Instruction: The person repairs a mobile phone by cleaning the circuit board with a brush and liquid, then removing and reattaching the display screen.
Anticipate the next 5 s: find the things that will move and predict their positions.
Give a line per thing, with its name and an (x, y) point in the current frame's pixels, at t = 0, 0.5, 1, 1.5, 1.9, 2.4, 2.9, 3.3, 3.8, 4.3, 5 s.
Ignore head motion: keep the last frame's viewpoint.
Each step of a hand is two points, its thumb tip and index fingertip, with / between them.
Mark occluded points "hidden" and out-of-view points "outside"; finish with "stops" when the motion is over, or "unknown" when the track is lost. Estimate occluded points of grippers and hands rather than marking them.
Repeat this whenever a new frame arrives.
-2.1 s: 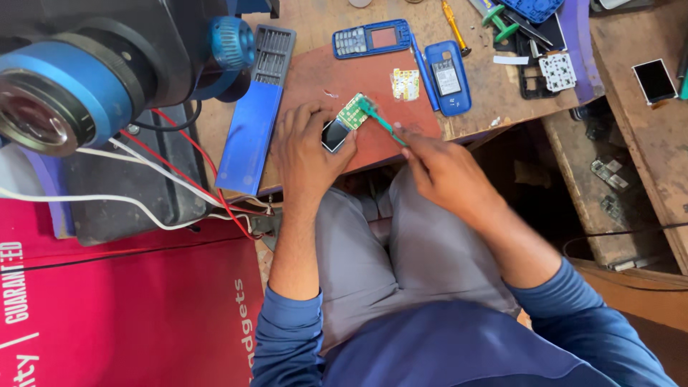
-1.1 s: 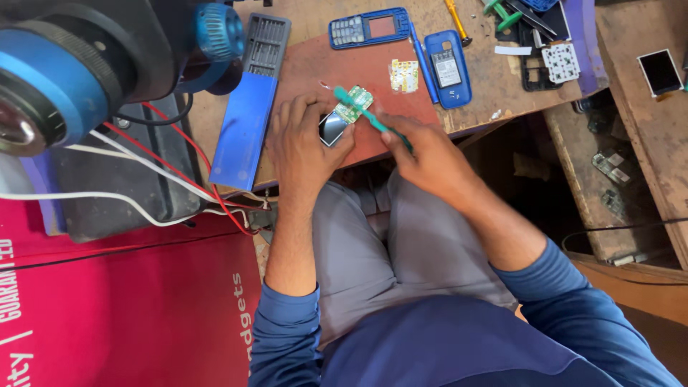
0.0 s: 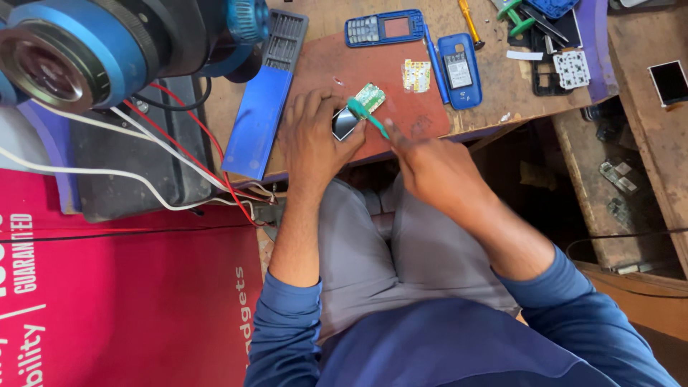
light green toothbrush: (375, 123) (383, 109) (375, 131) (380, 131) (384, 134) (381, 137) (388, 129) (390, 126) (384, 134) (396, 131) (380, 132)
right hand: (399, 151)/(385, 119) (406, 145)/(393, 106) (409, 157)/(398, 121) (405, 158)/(398, 128) (412, 163)/(402, 129) (413, 165)/(405, 130) (407, 161)/(403, 124) (409, 171)/(400, 129) (408, 178)/(393, 129) (407, 177)/(401, 124) (398, 186)/(396, 134)

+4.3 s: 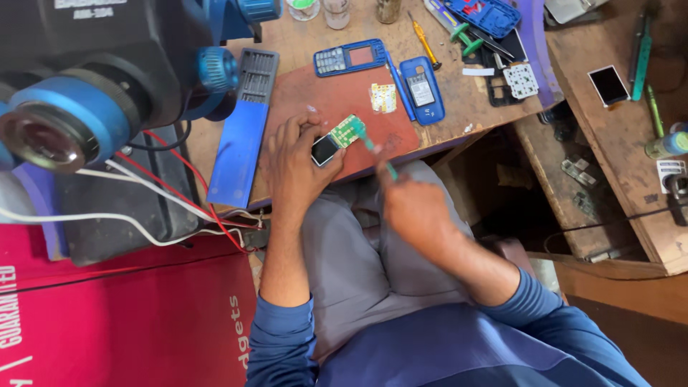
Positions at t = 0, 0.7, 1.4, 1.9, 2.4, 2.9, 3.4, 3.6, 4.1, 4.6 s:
light green toothbrush: (374, 151) (359, 153) (437, 87) (458, 71) stops
green toothbrush: (642, 60) (642, 60) (642, 60) (642, 60) outside (367, 155) (382, 145) (383, 146) (369, 154) (377, 151)
right hand: (388, 192)/(377, 144) (381, 202)/(373, 154) (440, 132)/(444, 91) (642, 57)/(663, 47) (653, 40)/(668, 26) (396, 179)/(380, 145) (400, 187)/(382, 153) (403, 188)/(387, 153) (396, 180)/(379, 148) (398, 181)/(380, 150)

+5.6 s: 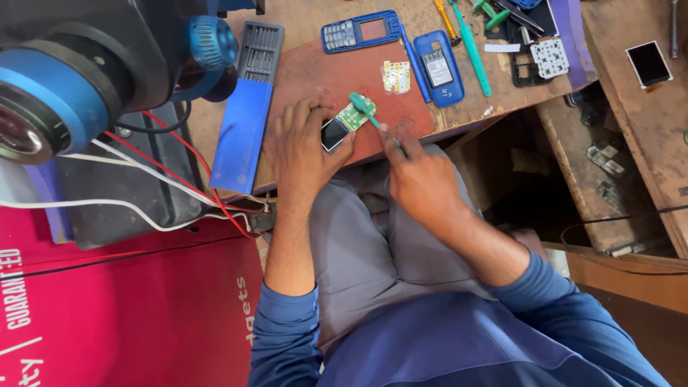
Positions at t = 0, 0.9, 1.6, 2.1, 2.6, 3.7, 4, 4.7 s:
green phone circuit board with screen: (347, 123) (349, 122) (341, 122) (347, 109) (347, 111) (383, 168) (394, 183) (398, 196)
green toothbrush: (377, 125) (369, 142) (422, 106) (387, 108) (378, 109) (441, 109) (437, 111) (435, 115)
left hand: (351, 137)/(333, 117) (351, 137)/(332, 115) (341, 127)/(329, 123) (355, 118)/(339, 100) (354, 120)/(338, 101) (386, 175)/(372, 149) (396, 193)/(382, 164) (399, 208)/(386, 177)
right hand: (398, 170)/(383, 130) (399, 182)/(383, 141) (434, 148)/(428, 113) (402, 137)/(391, 108) (396, 145)/(380, 107) (452, 143)/(446, 110) (449, 143)/(443, 111) (447, 146)/(441, 114)

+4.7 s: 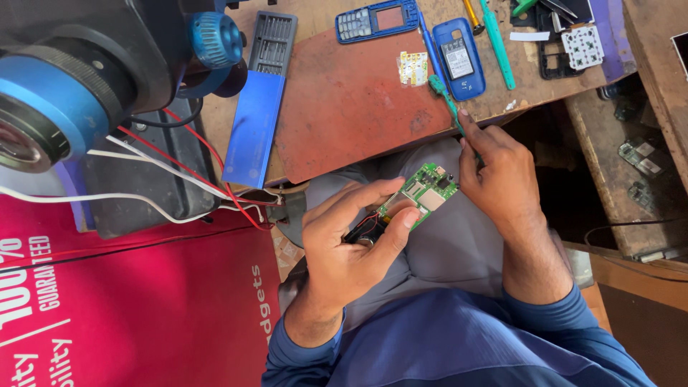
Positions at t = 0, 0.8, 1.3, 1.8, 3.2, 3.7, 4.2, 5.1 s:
green phone circuit board with screen: (410, 201) (382, 165) (352, 92) (356, 96) (356, 101) (360, 102) (365, 105) (364, 107)
green toothbrush: (454, 111) (486, 73) (551, 34) (551, 34) (551, 34) (551, 34) outside (391, 104)
left hand: (411, 214)/(397, 181) (383, 171)/(368, 144) (352, 92)/(349, 72) (358, 101)/(355, 79) (352, 105)/(353, 84) (366, 112)/(357, 84) (372, 116)/(360, 90) (375, 112)/(365, 96)
right hand: (465, 143)/(460, 109) (499, 122)/(491, 81) (445, 23)/outside unknown

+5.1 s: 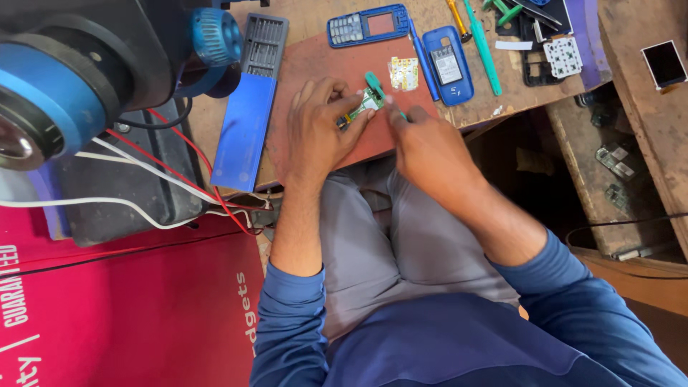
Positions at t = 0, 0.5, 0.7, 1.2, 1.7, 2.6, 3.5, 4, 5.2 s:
green toothbrush: (391, 104) (385, 103) (385, 114) (388, 115) (393, 109) (403, 132) (372, 99) (395, 65) (408, 65)
left hand: (371, 113)/(361, 98) (370, 114)/(359, 98) (368, 110)/(356, 96) (370, 111)/(355, 102) (371, 112)/(356, 103) (363, 117)/(357, 104) (352, 130)/(352, 105) (353, 131)/(362, 114) (366, 126)/(358, 114)
right hand: (405, 136)/(392, 100) (401, 145)/(387, 108) (404, 157)/(384, 109) (404, 159)/(389, 111) (400, 153)/(397, 106) (413, 170)/(403, 128) (378, 131)/(377, 91) (389, 97)/(387, 75) (399, 97)/(394, 77)

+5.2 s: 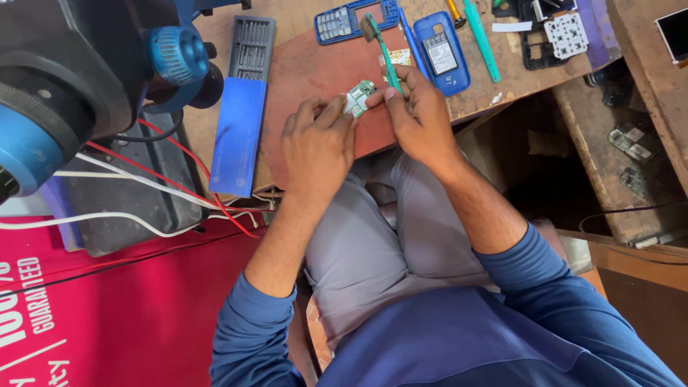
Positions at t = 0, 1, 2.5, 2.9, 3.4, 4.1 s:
green toothbrush: (387, 60) (395, 54) (381, 117) (381, 109) (376, 110) (397, 133)
left hand: (355, 124)/(347, 113) (338, 66)/(337, 51) (353, 126)/(354, 101) (359, 123)/(354, 105) (362, 113)/(353, 103) (364, 114)/(357, 101)
right hand: (389, 91)/(383, 71) (403, 84)/(392, 62) (396, 157)/(380, 112) (398, 152)/(382, 108) (387, 162)/(379, 109) (414, 176)/(399, 125)

